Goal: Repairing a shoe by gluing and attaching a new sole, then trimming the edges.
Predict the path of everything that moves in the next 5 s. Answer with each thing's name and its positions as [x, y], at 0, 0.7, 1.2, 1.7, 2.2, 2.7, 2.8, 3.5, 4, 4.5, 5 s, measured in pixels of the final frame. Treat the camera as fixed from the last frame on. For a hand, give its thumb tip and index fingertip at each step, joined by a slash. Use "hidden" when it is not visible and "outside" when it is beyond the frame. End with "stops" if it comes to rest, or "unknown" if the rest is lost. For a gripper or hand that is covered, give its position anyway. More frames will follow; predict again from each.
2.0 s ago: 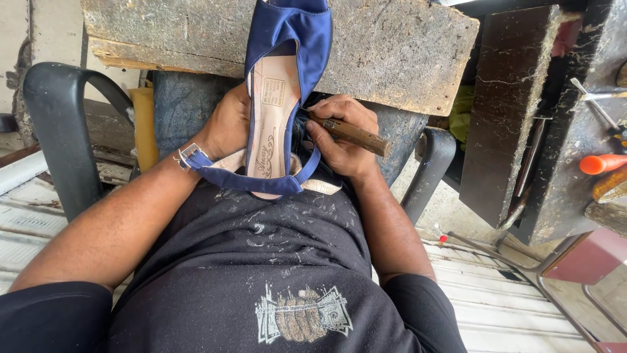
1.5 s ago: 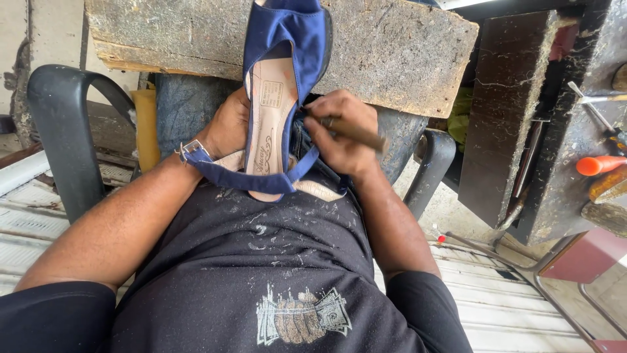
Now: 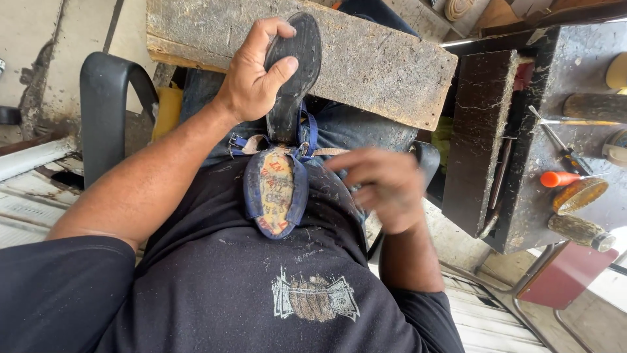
wooden-handled knife: hidden [370, 117] [357, 130] [367, 117] [385, 111] [360, 102] [359, 104] [351, 116] [345, 121] stops
left hand: [291, 64]/[291, 37] [299, 66]/[298, 41] [300, 64]/[301, 40] [303, 66]/[304, 41] [303, 64]/[306, 40] [295, 67]/[303, 44] [296, 66]/[303, 43] [294, 61]/[300, 40] [296, 65]/[301, 43] stops
right hand: [358, 191]/[345, 185] [333, 106]/[345, 100] [324, 118]/[331, 118] [324, 116]/[333, 113] [349, 112]/[350, 105] [344, 102]/[353, 89] [342, 104]/[351, 93] [336, 113]/[342, 106] [331, 116]/[336, 112] [329, 115]/[334, 108] [324, 118]/[329, 110]

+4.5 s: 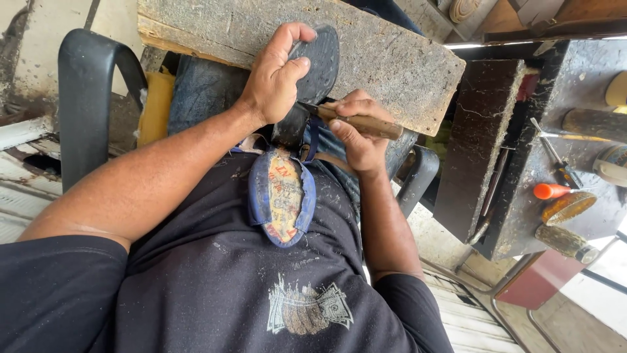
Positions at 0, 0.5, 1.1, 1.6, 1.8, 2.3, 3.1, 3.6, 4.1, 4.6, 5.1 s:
wooden-handled knife: [354, 121] [351, 124] [357, 115] [383, 117] [388, 85] [386, 88] [369, 120] [356, 127] [349, 137] [364, 126] [364, 120]
right hand: [336, 118]/[342, 112] [330, 121]/[336, 113] [333, 122]/[337, 116] [355, 124]/[356, 120] [366, 84]/[375, 74] [359, 91]/[371, 84] [344, 112]/[354, 106] [336, 116]/[339, 120] [326, 125]/[333, 127] [342, 110]/[349, 110] [341, 116]/[356, 108]

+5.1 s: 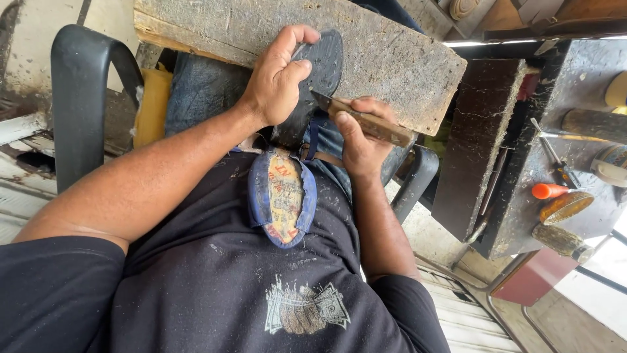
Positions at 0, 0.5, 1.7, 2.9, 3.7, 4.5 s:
wooden-handled knife: [364, 120] [354, 133] [382, 101] [380, 92] [374, 113] [365, 120]
right hand: [342, 115]/[357, 107] [338, 109]/[344, 128] [351, 103]/[359, 105] [358, 86]/[368, 81] [352, 105]/[362, 100] [333, 116]/[344, 114]

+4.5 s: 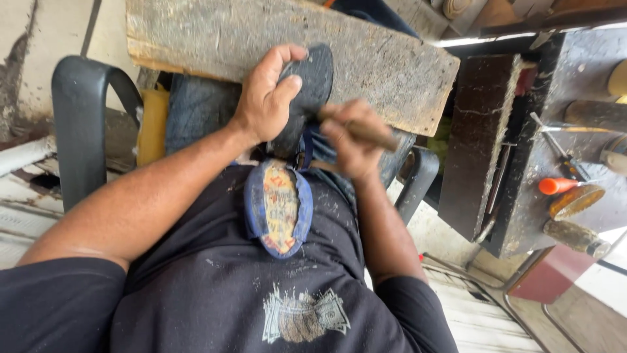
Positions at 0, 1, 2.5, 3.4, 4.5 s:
wooden-handled knife: [356, 127] [368, 139] [341, 161] [393, 116] [416, 121]
left hand: [295, 79]/[303, 57] [295, 81]/[306, 58] [295, 79]/[306, 57] [297, 82]/[307, 58] [320, 121]/[325, 74]
right hand: [325, 126]/[334, 122] [335, 130]/[340, 135] [321, 141]/[326, 148] [356, 111]/[364, 111] [404, 126]/[417, 102]

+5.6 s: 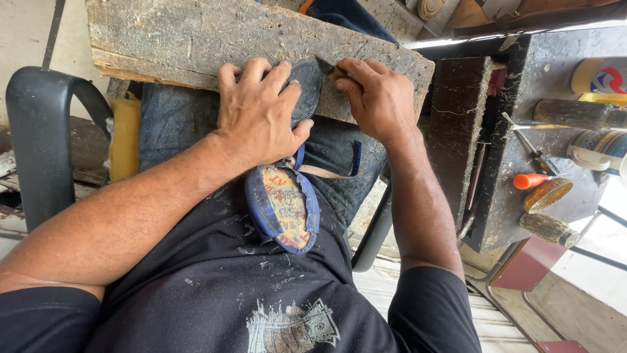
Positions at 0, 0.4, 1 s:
wooden-handled knife: [355, 80] [361, 86] [354, 93]
right hand: [337, 78]/[338, 64] [331, 83]/[334, 73] [336, 94]/[335, 91]

